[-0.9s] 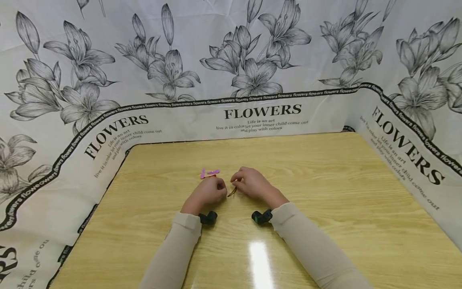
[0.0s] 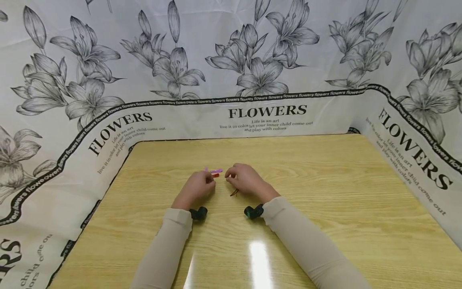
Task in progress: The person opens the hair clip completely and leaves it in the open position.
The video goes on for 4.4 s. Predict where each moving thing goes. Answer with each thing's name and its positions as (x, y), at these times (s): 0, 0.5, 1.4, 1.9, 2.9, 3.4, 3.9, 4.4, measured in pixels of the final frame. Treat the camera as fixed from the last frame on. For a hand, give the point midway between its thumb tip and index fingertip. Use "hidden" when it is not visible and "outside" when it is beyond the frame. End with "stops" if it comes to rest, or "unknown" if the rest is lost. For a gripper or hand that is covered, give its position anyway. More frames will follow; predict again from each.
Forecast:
left hand: (222, 183) (217, 179) stops
right hand: (233, 178) (230, 176) stops

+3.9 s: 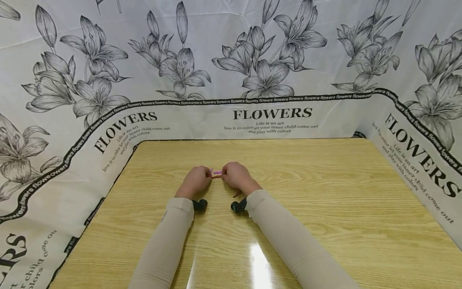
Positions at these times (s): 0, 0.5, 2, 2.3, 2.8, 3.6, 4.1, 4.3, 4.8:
red hair clip: (217, 177) (218, 177) (231, 176) (234, 178) (237, 180) stops
left hand: (218, 178) (219, 178) (234, 175) (237, 176) (240, 177) stops
right hand: (230, 176) (230, 177) (243, 176) (247, 178) (250, 180) stops

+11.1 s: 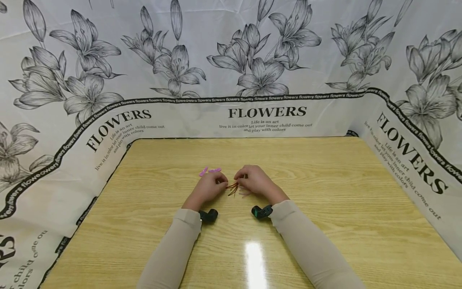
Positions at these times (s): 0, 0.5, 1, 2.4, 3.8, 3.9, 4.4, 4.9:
left hand: (235, 183) (232, 179) (225, 176) (215, 170) stops
right hand: (242, 179) (240, 177) (235, 175) (224, 169) (225, 168) (225, 168) stops

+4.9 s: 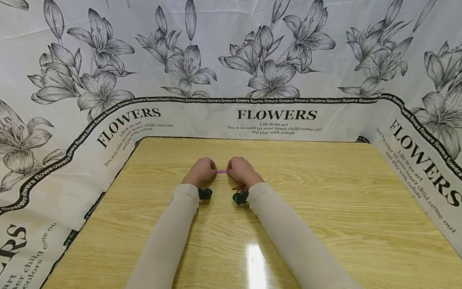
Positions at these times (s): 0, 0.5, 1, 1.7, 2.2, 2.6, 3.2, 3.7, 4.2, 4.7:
pink hair clip: (222, 172) (224, 171) (226, 171) (229, 173) (233, 174) stops
left hand: (223, 172) (225, 172) (227, 171) (231, 172) (234, 173) (235, 176) stops
right hand: (235, 172) (236, 171) (239, 171) (243, 173) stops

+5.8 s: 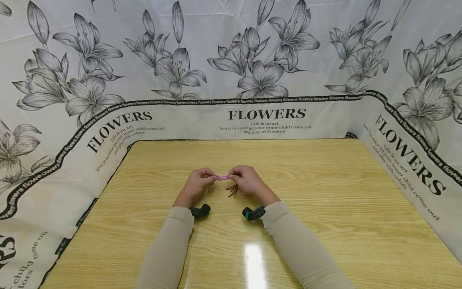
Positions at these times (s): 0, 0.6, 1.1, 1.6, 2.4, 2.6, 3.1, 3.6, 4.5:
pink hair clip: (223, 177) (227, 178) (229, 178) (232, 178) (240, 176) (242, 176) (245, 179) (247, 180) (247, 182)
left hand: (225, 177) (229, 178) (231, 178) (234, 178) (240, 178) (242, 177) (245, 179) stops
right hand: (236, 176) (239, 175) (241, 175) (243, 176) (252, 174) (254, 175) (257, 177) (259, 179) (259, 182)

